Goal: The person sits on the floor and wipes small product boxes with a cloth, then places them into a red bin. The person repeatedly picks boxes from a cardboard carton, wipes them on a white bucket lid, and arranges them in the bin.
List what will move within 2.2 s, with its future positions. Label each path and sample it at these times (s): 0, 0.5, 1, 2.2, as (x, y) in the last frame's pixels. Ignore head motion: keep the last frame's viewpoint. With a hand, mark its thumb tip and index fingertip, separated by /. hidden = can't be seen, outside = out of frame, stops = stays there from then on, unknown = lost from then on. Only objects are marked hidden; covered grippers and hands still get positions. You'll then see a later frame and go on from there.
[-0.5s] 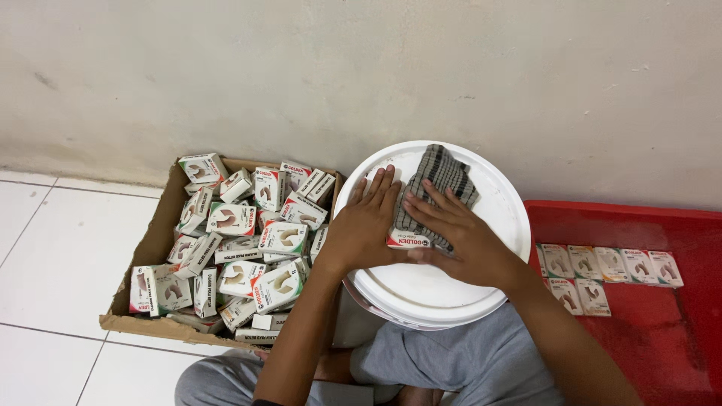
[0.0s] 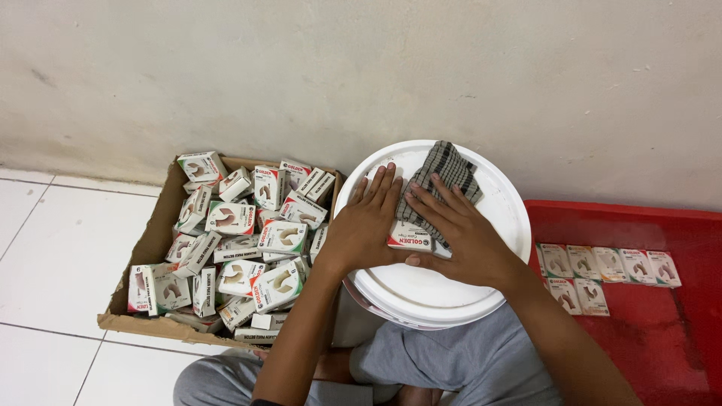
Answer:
grey checkered cloth: (442, 189) (429, 200) stops
right hand: (405, 264)/(405, 200) (403, 293)/(398, 217) (406, 280)/(395, 233) (406, 293)/(394, 229)

